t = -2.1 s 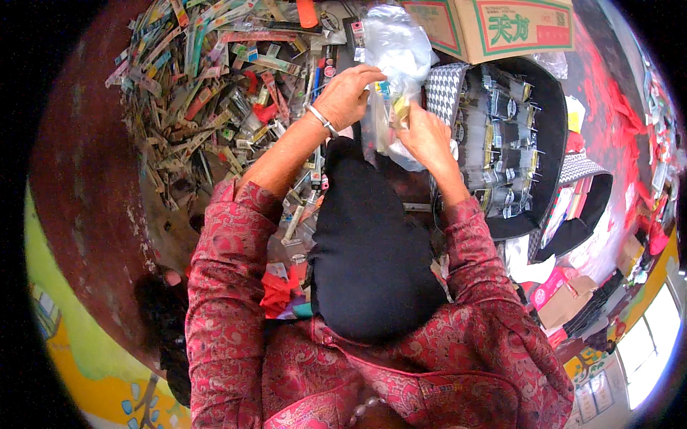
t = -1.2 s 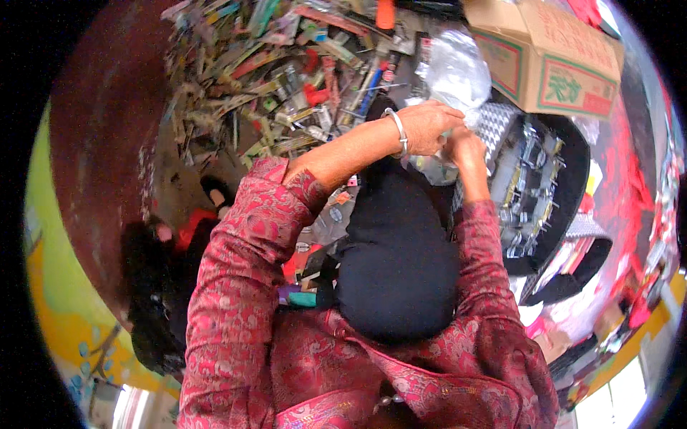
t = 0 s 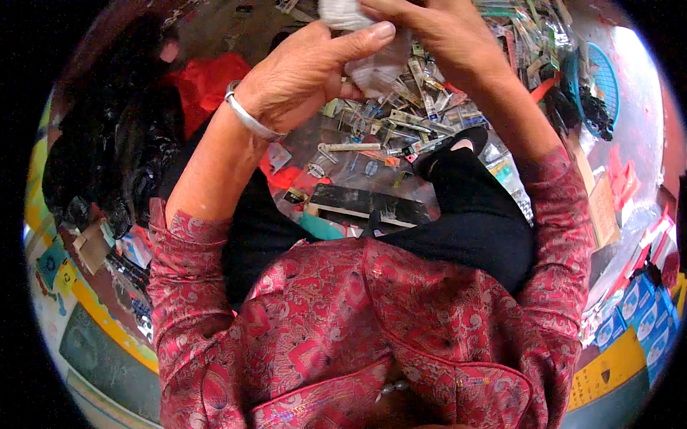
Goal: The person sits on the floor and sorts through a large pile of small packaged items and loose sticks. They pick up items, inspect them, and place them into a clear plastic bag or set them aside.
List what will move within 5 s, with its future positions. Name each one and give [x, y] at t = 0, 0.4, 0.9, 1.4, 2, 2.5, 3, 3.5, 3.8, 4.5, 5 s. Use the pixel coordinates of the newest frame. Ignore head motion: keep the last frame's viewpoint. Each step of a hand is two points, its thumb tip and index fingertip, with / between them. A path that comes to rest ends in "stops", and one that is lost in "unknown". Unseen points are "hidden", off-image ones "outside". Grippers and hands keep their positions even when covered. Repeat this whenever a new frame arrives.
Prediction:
plastic-wrapped white bundle: [365, 45] [367, 23] [454, 67] [535, 150] [530, 158] stops
yellow cartoon-printed refill packet: hidden hidden hidden hidden hidden hidden [411, 41] [389, 31] [402, 38] [408, 46] [402, 56]
left hand: [384, 29]/[398, 30] [372, 15]/[374, 21] [364, 43]/[358, 37] [340, 60]/[340, 61] [287, 2]/outside [265, 9]/outside [302, 19]/[304, 9] [377, 78]/[372, 86] [387, 85]/[373, 93] [390, 86]/[385, 95] [408, 93]/[397, 86]
right hand: [398, 4]/outside [396, 12]/outside [478, 81]/[464, 66] [541, 154]/[543, 152] [478, 85]/[481, 85] [398, 88]/[401, 85] [425, 12]/[423, 18] [390, 14]/[400, 24] outside/[414, 4] outside/[421, 12] [412, 23]/[401, 33]

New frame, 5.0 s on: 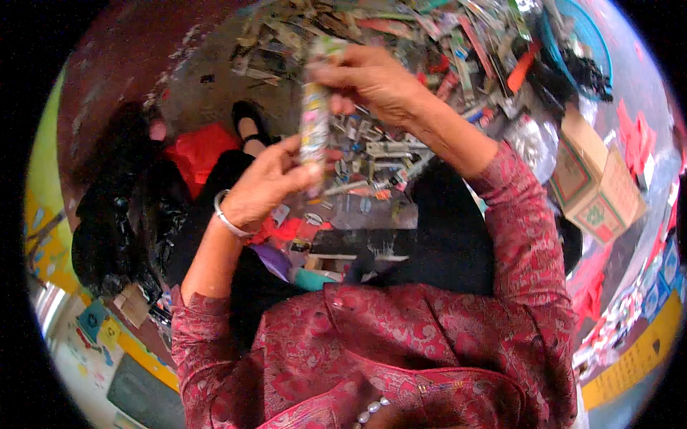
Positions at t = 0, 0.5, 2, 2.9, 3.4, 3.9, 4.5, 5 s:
yellow cartoon-printed refill packet: [317, 116] [312, 135] hidden hidden hidden hidden hidden hidden
left hand: [323, 164]/[329, 144] [322, 156]/[331, 157] [328, 180]/[333, 169] [321, 181]/[330, 172] [313, 177]/[321, 167] [297, 164]/[307, 155] [276, 153]/[286, 145] [302, 154]/[311, 149]
right hand: [315, 74]/[314, 86] [369, 98]/[359, 108] [488, 117]/[491, 129] [425, 107]/[424, 102] [447, 93]/[450, 92] [439, 107]/[436, 98] [424, 114]/[422, 107] [423, 112]/[420, 107]

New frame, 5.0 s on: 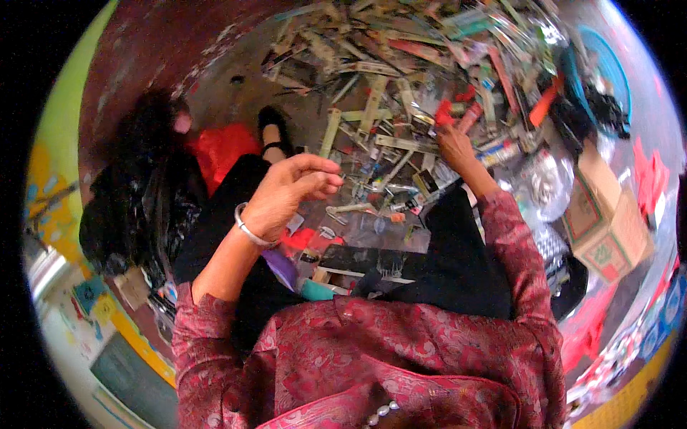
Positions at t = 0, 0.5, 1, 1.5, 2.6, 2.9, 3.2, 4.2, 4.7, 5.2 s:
bunch of thin pen refills: hidden hidden [409, 125] [341, 154] [318, 182] [319, 184] [328, 192] [312, 192] stops
single thin pen refill: hidden hidden hidden hidden hidden [449, 158] [414, 136] hidden hidden hidden
left hand: [325, 173]/[334, 169] [326, 175]/[334, 171] [329, 172]/[335, 161] [339, 153]/[351, 144] [309, 156]/[327, 157] [310, 157]/[327, 157] [324, 163]/[339, 162] [315, 159]/[330, 159] [317, 161]/[335, 167] [320, 162]/[336, 168]
right hand: [445, 140]/[442, 134] [470, 134]/[468, 131] [412, 129]/[411, 131] [350, 158]/[347, 159] [450, 165]/[459, 165] [450, 157]/[452, 159] [419, 140]/[419, 135] [432, 156]/[434, 150] [472, 133]/[474, 127] [473, 145]/[474, 138]

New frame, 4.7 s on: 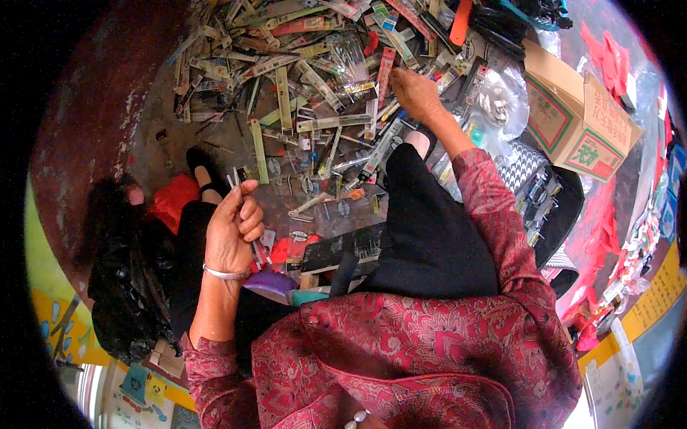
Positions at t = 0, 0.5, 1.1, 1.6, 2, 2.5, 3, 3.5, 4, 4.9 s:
bunch of thin pen refills: [247, 220] [247, 217] [243, 219] [242, 217] [246, 215] [253, 210] [237, 210] [205, 209] [196, 222] [180, 247]
few black pen refills: hidden hidden hidden [405, 47] [404, 56] [293, 129] [245, 146] [199, 192] [196, 210] [192, 237]
left hand: [235, 186]/[255, 183] [238, 185]/[256, 183] [235, 187]/[250, 185] [233, 187]/[248, 186] [235, 186]/[251, 185] [264, 181]/[273, 174] [251, 196]/[261, 207] [188, 192]/[203, 184] [166, 195]/[170, 187] [160, 222]/[166, 223]
right hand: [394, 81]/[395, 74] [405, 91]/[403, 84] [400, 90]/[397, 83] [408, 48]/[407, 44] [405, 50]/[404, 53] [278, 120]/[282, 121] [229, 137]/[233, 154] [191, 194]/[204, 207] [163, 230]/[173, 219] [167, 243]/[192, 239]

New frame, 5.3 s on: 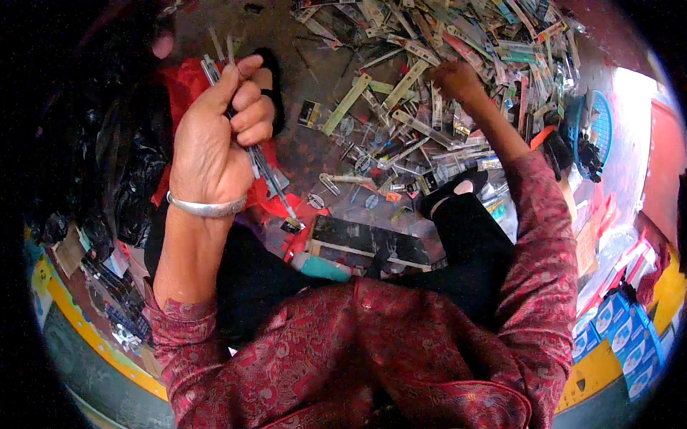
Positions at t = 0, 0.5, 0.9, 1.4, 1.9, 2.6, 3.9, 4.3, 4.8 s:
bunch of thin pen refills: [245, 134] [249, 126] [254, 117] [251, 122] [270, 119] [373, 95] [443, 195] [431, 187] [399, 154]
few black pen refills: hidden hidden hidden hidden [411, 43] [482, 104] [576, 162] [560, 160] [523, 158]
left hand: [235, 65]/[259, 64] [251, 74]/[272, 68] [261, 82]/[278, 77] [260, 89]/[275, 91] [280, 72]/[296, 79] [398, 31]/[426, 58] [492, 210]/[489, 224] [476, 188]/[486, 218] [444, 138]/[487, 110]
right hand: [428, 79]/[428, 80] [365, 66]/[370, 66] [347, 52]/[346, 40] [350, 61]/[352, 56] [415, 51]/[417, 53] [482, 136]/[473, 139] [575, 166]/[562, 146] [558, 171]/[541, 164] [519, 155]/[510, 161]

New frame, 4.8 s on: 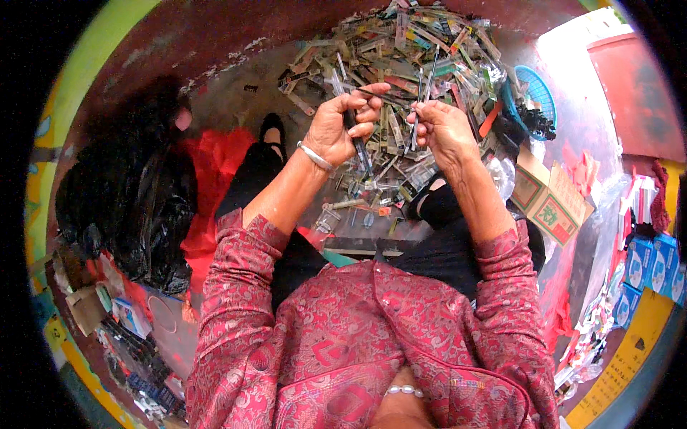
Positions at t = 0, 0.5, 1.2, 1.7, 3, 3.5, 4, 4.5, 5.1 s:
bunch of thin pen refills: [350, 120] [351, 115] [355, 113] [349, 113] [323, 91] [326, 101] [327, 115] [334, 115] [350, 112]
few black pen refills: [421, 105] [405, 123] [385, 132] [386, 127] [392, 97] [396, 88] [392, 90] [386, 91] [378, 108]
left hand: [363, 101]/[385, 89] [353, 82]/[356, 108] [385, 111]/[388, 117] [378, 103]/[379, 112] [363, 92]/[344, 74] [358, 92]/[351, 77] [345, 102]/[367, 83] [353, 87]/[366, 107] [376, 107]/[369, 117]
right hand: [417, 105]/[415, 110] [405, 126]/[399, 131] [389, 124]/[384, 135] [398, 120]/[390, 130] [401, 119]/[393, 126] [407, 113]/[398, 119] [405, 112]/[396, 120] [400, 117]/[391, 125] [386, 123]/[378, 131]

